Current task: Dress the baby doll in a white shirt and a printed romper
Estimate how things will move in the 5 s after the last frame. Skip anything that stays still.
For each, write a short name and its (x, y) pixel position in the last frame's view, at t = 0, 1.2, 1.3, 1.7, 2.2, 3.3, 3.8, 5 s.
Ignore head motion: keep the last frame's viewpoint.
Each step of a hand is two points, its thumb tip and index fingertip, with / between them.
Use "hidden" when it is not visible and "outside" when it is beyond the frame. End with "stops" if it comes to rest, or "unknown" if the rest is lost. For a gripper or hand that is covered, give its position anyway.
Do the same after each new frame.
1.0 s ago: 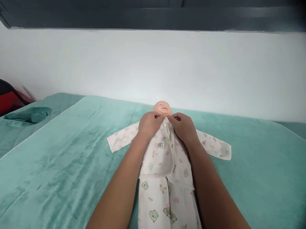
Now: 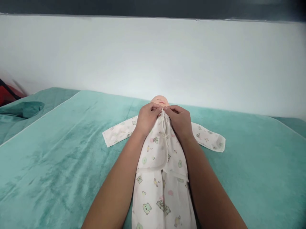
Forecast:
white printed baby shirt: (161, 142) (160, 142) (161, 142) (162, 141) (159, 145) (161, 144) (161, 147) (160, 148)
left hand: (162, 109)/(163, 111) (160, 112)/(163, 107) (160, 114)/(164, 107) (160, 113)/(162, 109) (158, 121)/(160, 124) (164, 122)/(163, 122) (164, 123)/(161, 118) (166, 139)/(161, 142)
right hand: (166, 109)/(164, 111) (163, 116)/(165, 112) (162, 116)/(166, 111) (163, 116)/(165, 111) (160, 126)/(166, 128) (166, 125)/(166, 122) (161, 131)/(162, 125) (167, 142)/(165, 145)

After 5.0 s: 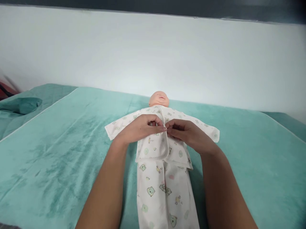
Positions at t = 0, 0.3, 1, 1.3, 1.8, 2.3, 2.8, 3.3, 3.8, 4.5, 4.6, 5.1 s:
white printed baby shirt: (162, 137) (163, 135) (165, 136) (165, 137) (166, 139) (166, 138) (165, 138) (167, 147) (163, 135) stops
left hand: (168, 128)/(163, 132) (165, 125)/(161, 129) (167, 126)/(163, 133) (168, 127)/(162, 134) (170, 129)/(161, 134) (166, 130)/(165, 132) (138, 168)/(144, 160) (135, 177)/(137, 178) (112, 135)/(113, 125) (114, 130)/(116, 120) (113, 130)/(113, 120) (114, 142)/(115, 130)
right hand: (168, 131)/(166, 135) (165, 134)/(166, 136) (167, 125)/(171, 132) (167, 124)/(173, 132) (164, 133)/(169, 130) (167, 134)/(171, 130) (177, 169)/(179, 161) (192, 182)/(191, 183) (211, 136)/(217, 130) (205, 130)/(204, 122) (203, 130)/(202, 124) (206, 135)/(214, 128)

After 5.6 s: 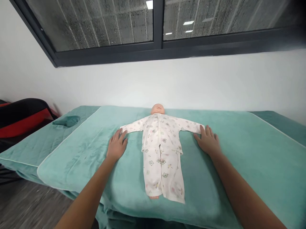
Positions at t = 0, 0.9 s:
left hand: (126, 139)/(126, 132) (147, 192)/(150, 178)
right hand: (195, 133)/(201, 126) (182, 200)/(184, 186)

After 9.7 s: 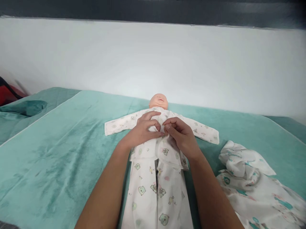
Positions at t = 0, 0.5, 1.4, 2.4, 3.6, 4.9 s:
white printed baby shirt: (159, 140) (166, 140) (184, 135) (176, 128) (182, 132) (187, 142)
left hand: (163, 134)/(160, 135) (141, 122)/(140, 119) (141, 114)/(141, 111) (131, 113)/(133, 117) (128, 120)/(133, 114) (179, 121)/(179, 120)
right hand: (166, 125)/(164, 127) (170, 125)/(171, 121) (158, 130)/(155, 119) (136, 121)/(135, 118) (142, 114)/(138, 113) (189, 117)/(187, 113)

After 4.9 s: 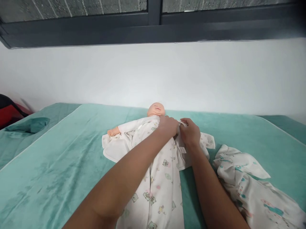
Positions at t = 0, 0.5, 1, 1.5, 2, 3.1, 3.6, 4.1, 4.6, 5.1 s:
white printed baby shirt: (183, 149) (178, 143) (183, 151) stops
white printed baby pants: (158, 184) (158, 184) (147, 178) (153, 185) (154, 191) (154, 196) (155, 202) (155, 192) outside outside
baby doll: (154, 132) (143, 130) (151, 132) stops
left hand: (173, 130)/(173, 128) (160, 120)/(160, 117) (140, 127)/(137, 121) (142, 133)/(138, 141) (141, 170)/(134, 161) (145, 219)/(133, 209) outside/(139, 216) outside/(143, 202) outside unknown
right hand: (182, 125)/(181, 120) (192, 125)/(194, 118) (153, 129)/(154, 123) (156, 132)/(165, 140) (159, 173)/(163, 162) (164, 202)/(170, 200) outside/(166, 208) outside/(168, 209) outside unknown

